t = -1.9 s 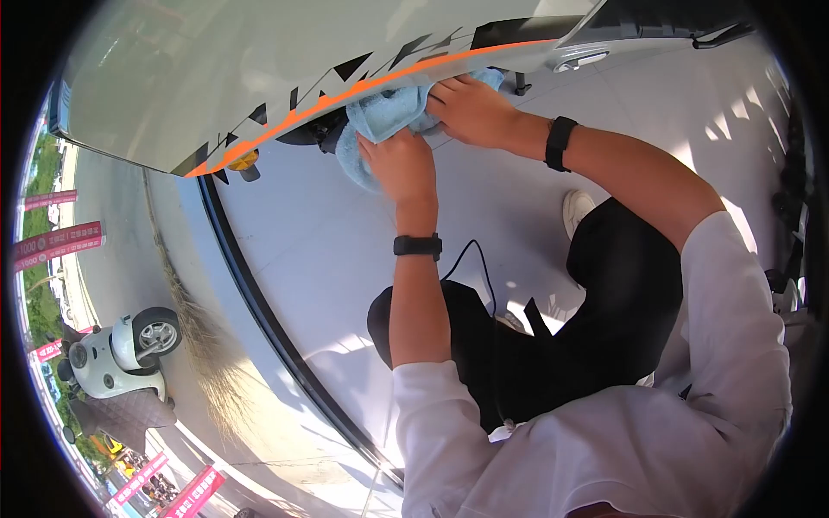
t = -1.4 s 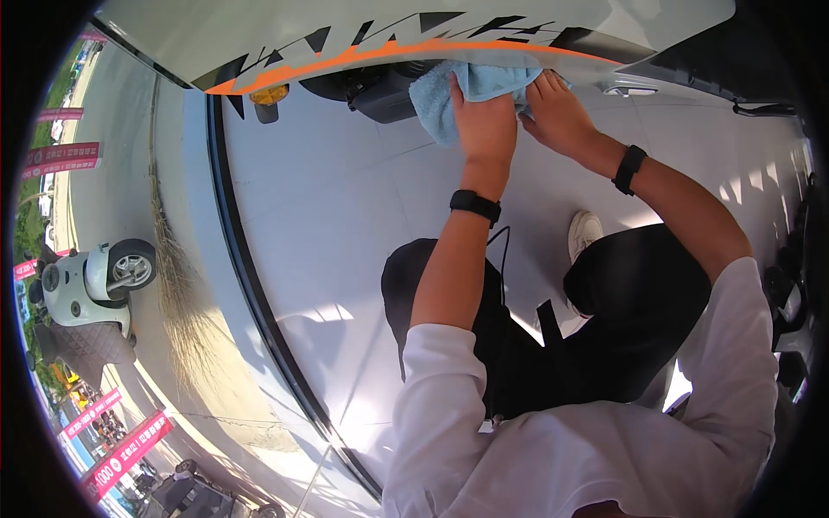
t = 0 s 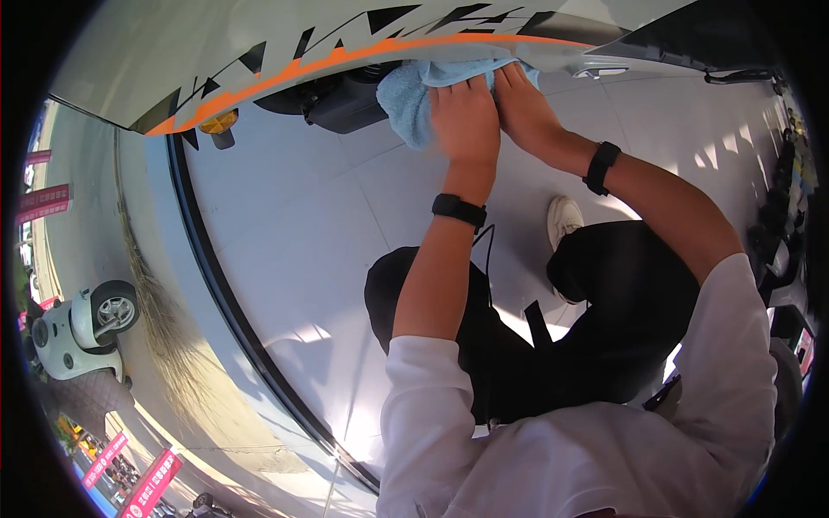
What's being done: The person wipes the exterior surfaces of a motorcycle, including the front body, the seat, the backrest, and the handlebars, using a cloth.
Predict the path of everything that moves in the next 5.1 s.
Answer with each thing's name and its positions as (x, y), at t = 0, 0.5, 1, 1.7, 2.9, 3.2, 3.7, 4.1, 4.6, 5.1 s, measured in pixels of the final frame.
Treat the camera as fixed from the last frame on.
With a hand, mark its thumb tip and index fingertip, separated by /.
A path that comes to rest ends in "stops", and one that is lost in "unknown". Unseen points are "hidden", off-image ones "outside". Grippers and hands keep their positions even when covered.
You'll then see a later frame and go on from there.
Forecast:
light blue cloth: (434, 83) (562, 71) (294, 2) (576, 36) (586, 44) (469, 22) (398, 1) (565, 61) (397, 100) (366, 97)
left hand: (476, 85)/(474, 61) (565, 107)/(561, 68) (338, 20)/(263, 20) (619, 49)/outside (612, 30)/(643, 12) (519, 25)/outside (456, 17)/outside (596, 64)/(563, 20) (420, 97)/(385, 74) (368, 119)/(352, 89)
right hand: (494, 99)/(490, 69) (591, 116)/(591, 74) (368, 76)/(324, 38) (594, 68)/(602, 36) (602, 69)/(611, 43) (526, 49)/(536, 2) (475, 63)/(446, 30) (589, 75)/(599, 47) (455, 108)/(434, 91) (416, 110)/(384, 97)

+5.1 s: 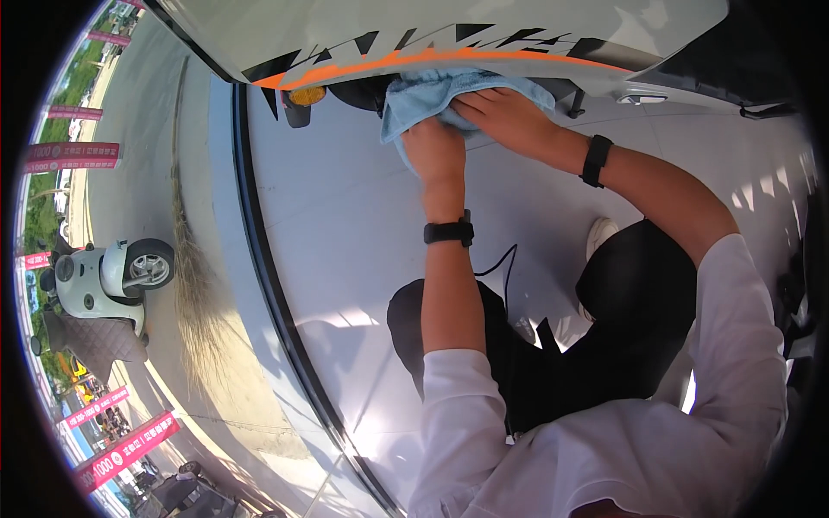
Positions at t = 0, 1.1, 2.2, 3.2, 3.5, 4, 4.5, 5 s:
light blue cloth: (438, 98) (455, 104) (520, 99) (424, 7) (499, 24) (628, 70) (452, 46) (571, 72)
left hand: (437, 119)/(426, 91) (468, 125)/(461, 103) (523, 132)/(518, 115) (433, 40)/(387, 19) (549, 46)/(514, 0) (638, 82)/(618, 24) (473, 66)/(455, 38) (593, 93)/(551, 46)
right hand: (481, 116)/(454, 101) (509, 124)/(488, 112) (549, 148)/(535, 118) (485, 74)/(464, 26) (554, 87)/(552, 37) (625, 92)/(640, 52) (499, 92)/(489, 52) (601, 106)/(610, 70)

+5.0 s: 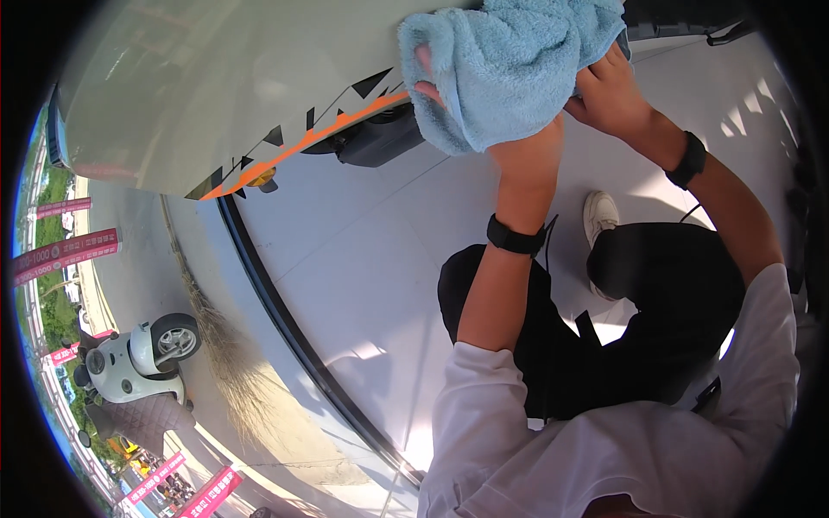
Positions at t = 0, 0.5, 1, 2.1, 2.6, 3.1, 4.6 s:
light blue cloth: (508, 67) (466, 74) (391, 103) (638, 16) (654, 23) (651, 20) outside
left hand: (539, 82)/(477, 48) (486, 92)/(400, 77) (403, 115)/(378, 97) (646, 29)/(629, 9) (671, 49)/(655, 24) (663, 46)/(647, 19) outside
right hand: (551, 93)/(547, 54) (498, 99)/(486, 61) (452, 114)/(421, 108) (652, 48)/(646, 30) (674, 49)/(666, 31) (674, 55)/(658, 28) outside

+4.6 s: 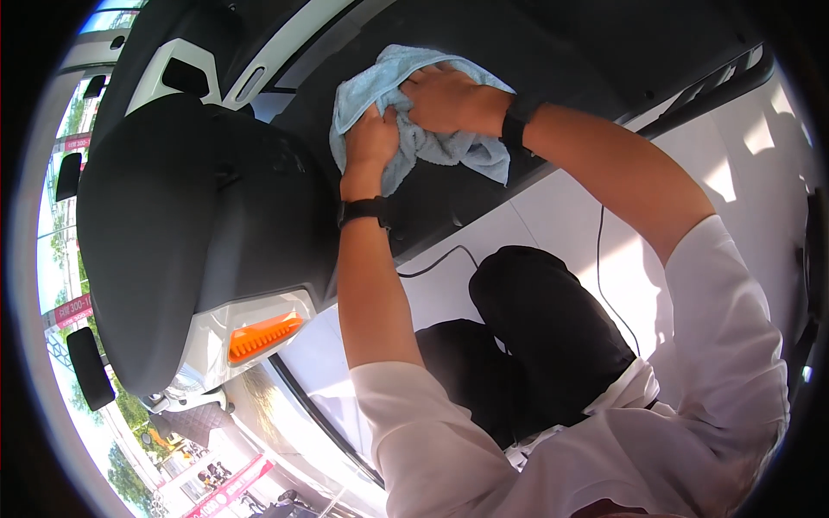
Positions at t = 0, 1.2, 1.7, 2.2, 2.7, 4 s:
light blue cloth: (402, 114) (412, 76) (463, 63) (405, 61) (482, 157) (511, 135)
left hand: (392, 104)/(375, 84) (397, 62)/(375, 38) (455, 52)/(438, 21) (393, 53)/(362, 37) (488, 198)/(464, 149) (505, 146)/(486, 108)
right hand: (419, 115)/(412, 90) (423, 67)/(412, 47) (484, 65)/(476, 36) (418, 62)/(411, 37) (515, 203)/(501, 154) (536, 150)/(530, 113)

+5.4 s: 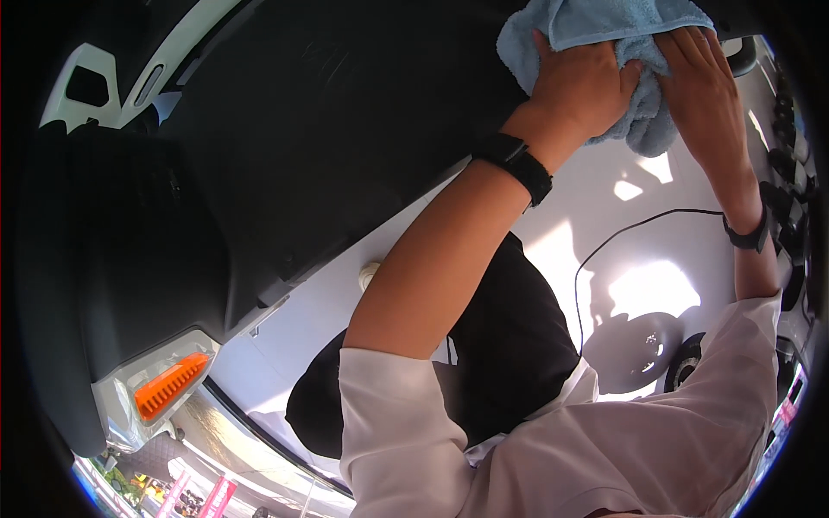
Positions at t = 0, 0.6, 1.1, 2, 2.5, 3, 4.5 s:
light blue cloth: (622, 45) (368, 174) (412, 142) (380, 149) (328, 103) (308, 92) (413, 82)
left hand: (638, 74)/(611, 28) (369, 238)/(342, 184) (435, 193)/(389, 139) (384, 205)/(347, 153) (321, 131)/(296, 98) (288, 94)/(261, 74) (401, 75)/(371, 37)
right hand: (669, 65)/(658, 21) (387, 251)/(381, 172) (448, 189)/(442, 135) (411, 200)/(400, 140) (350, 121)/(342, 81) (305, 87)/(303, 56) (421, 77)/(423, 41)

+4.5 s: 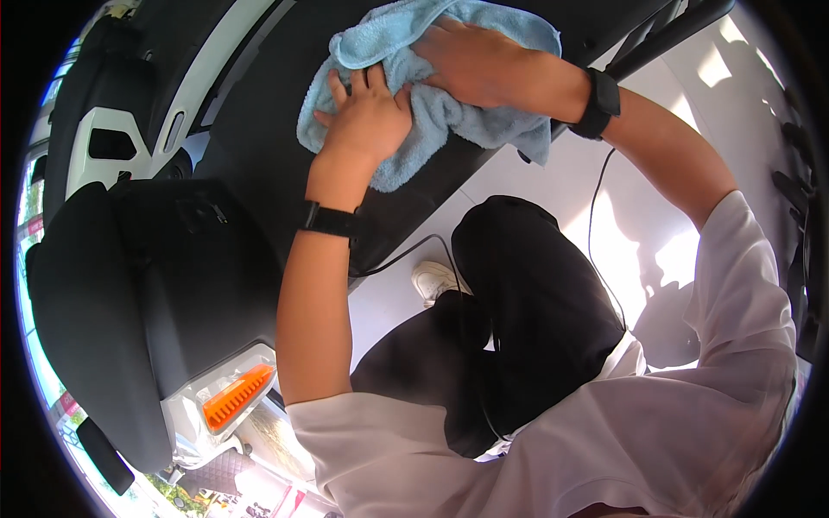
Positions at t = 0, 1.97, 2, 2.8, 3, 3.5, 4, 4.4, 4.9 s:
light blue cloth: (421, 91) (404, 85) (403, 89) (377, 101) (424, 150) (378, 108) (383, 118) (417, 153) (388, 116)
left hand: (408, 86)/(371, 55) (380, 86)/(351, 60) (379, 83)/(349, 59) (358, 106)/(330, 80) (430, 212)/(395, 162) (353, 111)/(327, 86) (365, 124)/(338, 94) (398, 202)/(375, 157) (366, 122)/(342, 92)
right hand: (427, 84)/(421, 48) (413, 75)/(397, 44) (413, 75)/(398, 43) (380, 94)/(369, 52) (454, 184)/(427, 126) (382, 97)/(371, 60) (389, 109)/(373, 67) (442, 169)/(418, 116) (391, 104)/(382, 57)

